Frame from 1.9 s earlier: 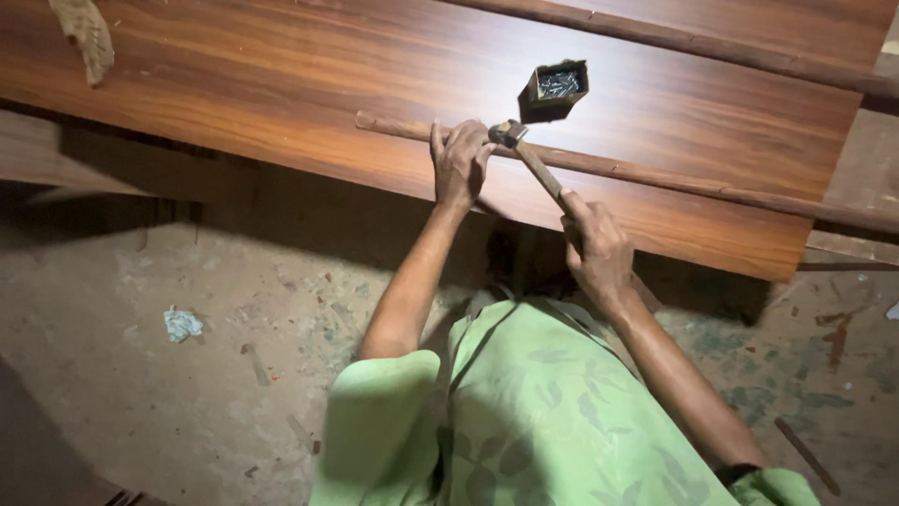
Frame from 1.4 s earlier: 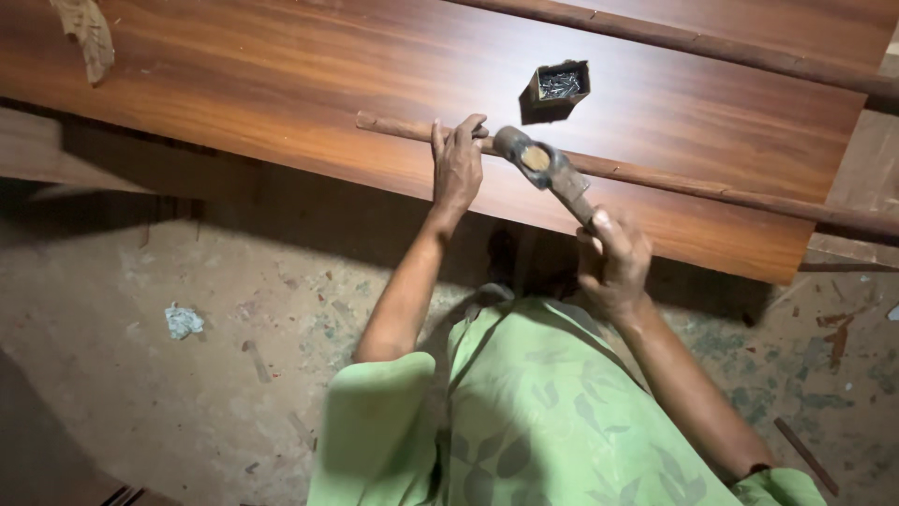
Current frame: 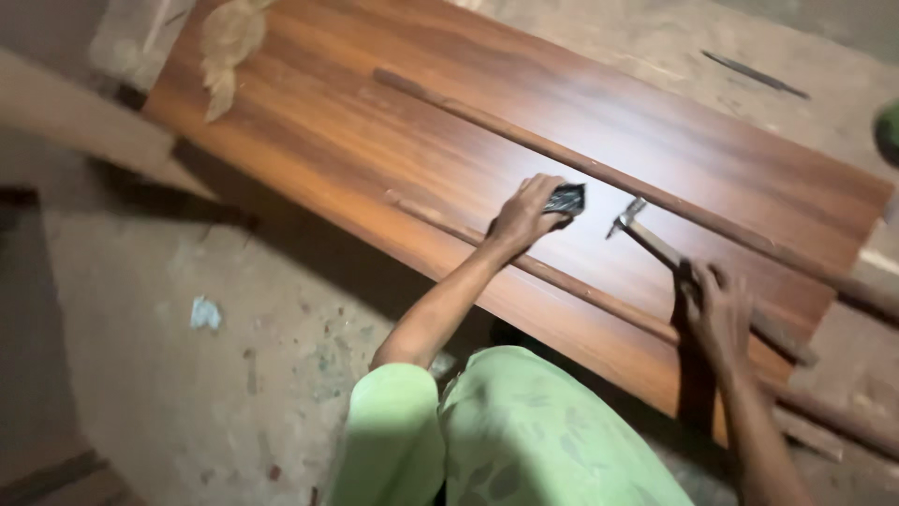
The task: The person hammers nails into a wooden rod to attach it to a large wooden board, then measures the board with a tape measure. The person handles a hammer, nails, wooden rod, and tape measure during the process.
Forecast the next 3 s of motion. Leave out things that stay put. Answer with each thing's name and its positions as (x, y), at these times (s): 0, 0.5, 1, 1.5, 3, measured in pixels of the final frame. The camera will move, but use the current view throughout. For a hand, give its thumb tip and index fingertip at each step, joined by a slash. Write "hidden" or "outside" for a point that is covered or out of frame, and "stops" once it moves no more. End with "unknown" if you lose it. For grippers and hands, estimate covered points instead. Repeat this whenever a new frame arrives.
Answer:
hammer with wooden handle: (698, 282) (625, 106) stops
small box of nails: (562, 201) (585, 79) outside stops
long brown wooden rod: (625, 312) (637, 308) (550, 251) (450, 181) (368, 60)
left hand: (565, 216)/(565, 181) (575, 107)/(564, 55) (468, 233)/(464, 188) (378, 151)/(367, 118) (289, 38)/(275, 9)
right hand: (682, 283)/(691, 259) (653, 326)/(663, 306) (634, 299)/(645, 280) (528, 232)/(536, 211) (457, 110)/(464, 98)

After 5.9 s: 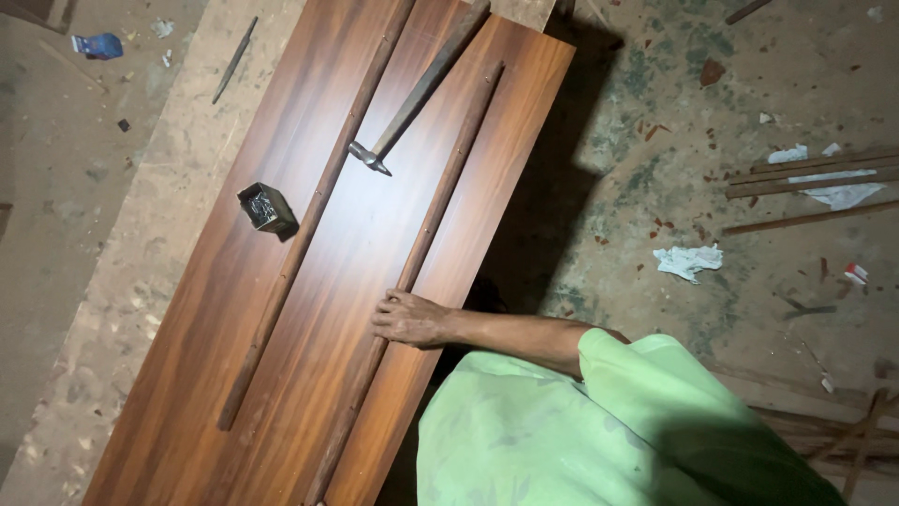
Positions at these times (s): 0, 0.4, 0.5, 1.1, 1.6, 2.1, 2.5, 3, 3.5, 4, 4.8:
long brown wooden rod: (403, 288) (409, 291) (408, 297) (386, 299) (323, 380) (328, 419) (329, 415) (337, 412) (284, 467) stops
right hand: (394, 333)/(380, 331) (398, 340)/(382, 339) (399, 344)/(385, 342) (378, 343)/(366, 338) (381, 319)/(367, 314) (412, 304)/(400, 298) (407, 303)/(393, 296) (419, 299)/(399, 289) (295, 463)/(268, 456) (271, 489)/(242, 481) (287, 479)/(256, 470)

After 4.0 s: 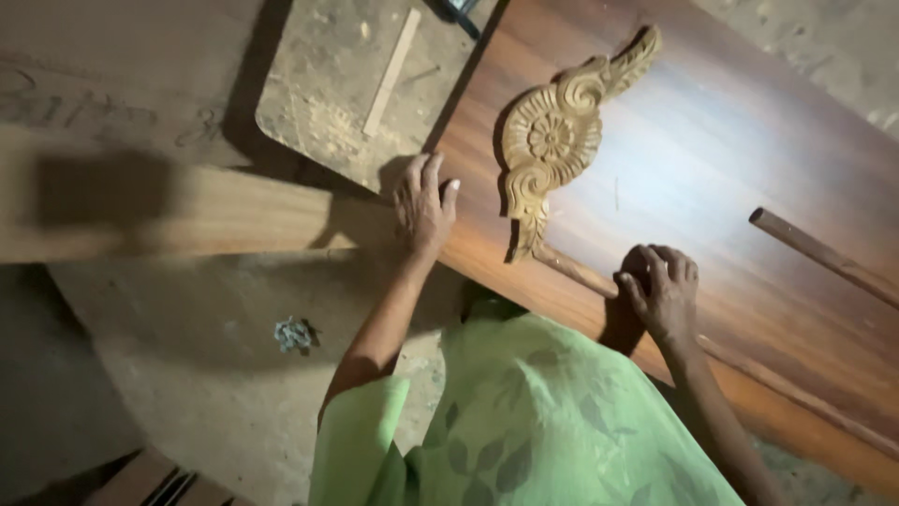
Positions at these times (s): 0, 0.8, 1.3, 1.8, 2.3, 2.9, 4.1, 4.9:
long brown wooden rod: (737, 361) (737, 361) (756, 409) (753, 408) (752, 406) (746, 381) (684, 342) (702, 398)
left hand: (457, 185)/(438, 157) (472, 157)/(467, 133) (546, 287)/(569, 263) (545, 279)/(566, 262) (546, 285)/(572, 258) (545, 280)/(562, 261) (490, 303)/(501, 279) (756, 451)/(773, 446)
right hand: (624, 277)/(646, 249) (630, 294)/(655, 267) (711, 403)/(732, 384) (719, 400)/(726, 388) (717, 396)/(723, 383) (716, 379)/(722, 367) (683, 359)/(691, 348) (749, 501)/(761, 492)

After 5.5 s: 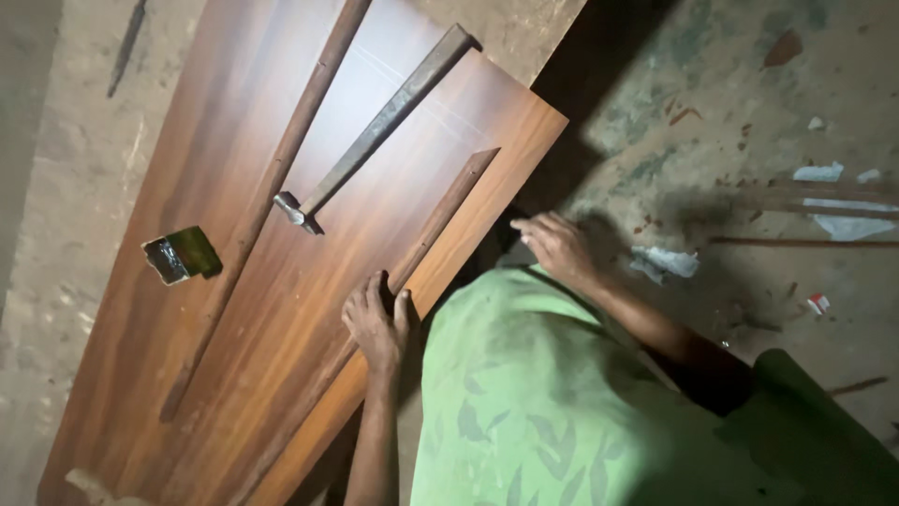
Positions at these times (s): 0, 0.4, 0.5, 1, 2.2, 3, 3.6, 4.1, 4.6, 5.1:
hammer with wooden handle: (377, 129) (377, 129) (377, 129) (377, 129) (377, 129) (426, 172) (377, 238) (433, 194) outside outside
left hand: (404, 296)/(380, 275) (406, 291)/(390, 275) (407, 291)/(392, 276) (414, 293)/(396, 276) (422, 289)/(398, 272) (319, 221)/(289, 206) (329, 221)/(305, 209) (327, 235)/(296, 226) (386, 238)/(371, 224) (410, 288)/(398, 280)
right hand: (526, 240)/(516, 227) (565, 196)/(557, 184) (584, 177)/(577, 163) (572, 144)/(566, 127) (561, 100)/(552, 83) (481, 146)/(464, 123) (425, 210)/(404, 193) (508, 160)/(499, 130) (683, 17)/outside (654, 12)/outside

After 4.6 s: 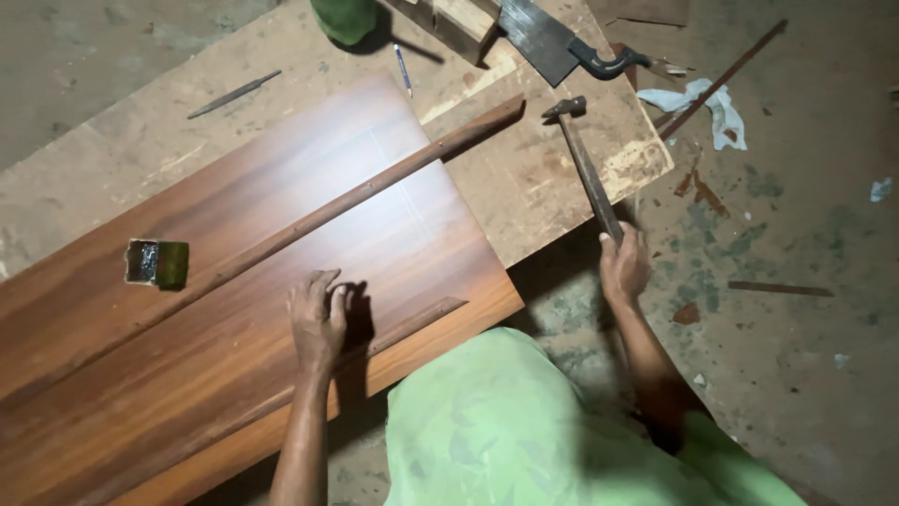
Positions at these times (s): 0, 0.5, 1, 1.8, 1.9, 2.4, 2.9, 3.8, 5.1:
hammer with wooden handle: (594, 190) (572, 178) (583, 170) (590, 152) (590, 152) (590, 152) hidden hidden hidden
left hand: (338, 291)/(333, 273) (334, 345)/(328, 333) (342, 352)/(336, 340) (355, 362)/(351, 351) (356, 364)/(353, 352) (352, 374)/(348, 365) (334, 415)/(327, 406) (188, 485)/(182, 480) outside
right hand: (604, 238)/(620, 226) (587, 227)/(614, 204) (615, 212)/(632, 202) (582, 185)/(585, 163) (553, 197)/(555, 176) (487, 232)/(480, 213) (355, 199)/(338, 180) (207, 340)/(181, 325) (25, 463)/(9, 447)

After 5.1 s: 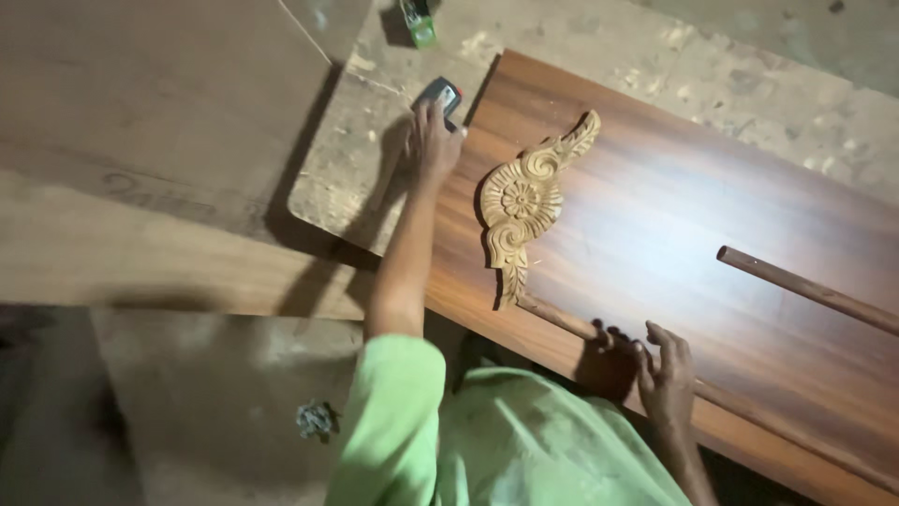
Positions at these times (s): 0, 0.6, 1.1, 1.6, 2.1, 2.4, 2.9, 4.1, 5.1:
black and red tape measure: (440, 98) (480, 213) (524, 428) (517, 431) (472, 437) (474, 432) (479, 428) (489, 429) outside
left hand: (461, 129)/(441, 97) (479, 226)/(482, 198) (541, 450)/(516, 376) (527, 450)/(519, 395) (487, 437)/(488, 412) (489, 429)/(484, 407) (494, 423)/(482, 395) (504, 428)/(498, 396) outside
right hand: (635, 345)/(647, 324) (619, 391)/(631, 372) (538, 414)/(530, 396) (543, 415)/(554, 410) (594, 364)/(607, 346) (594, 367)/(600, 346) (591, 362)/(596, 340) (612, 374)/(617, 358) outside

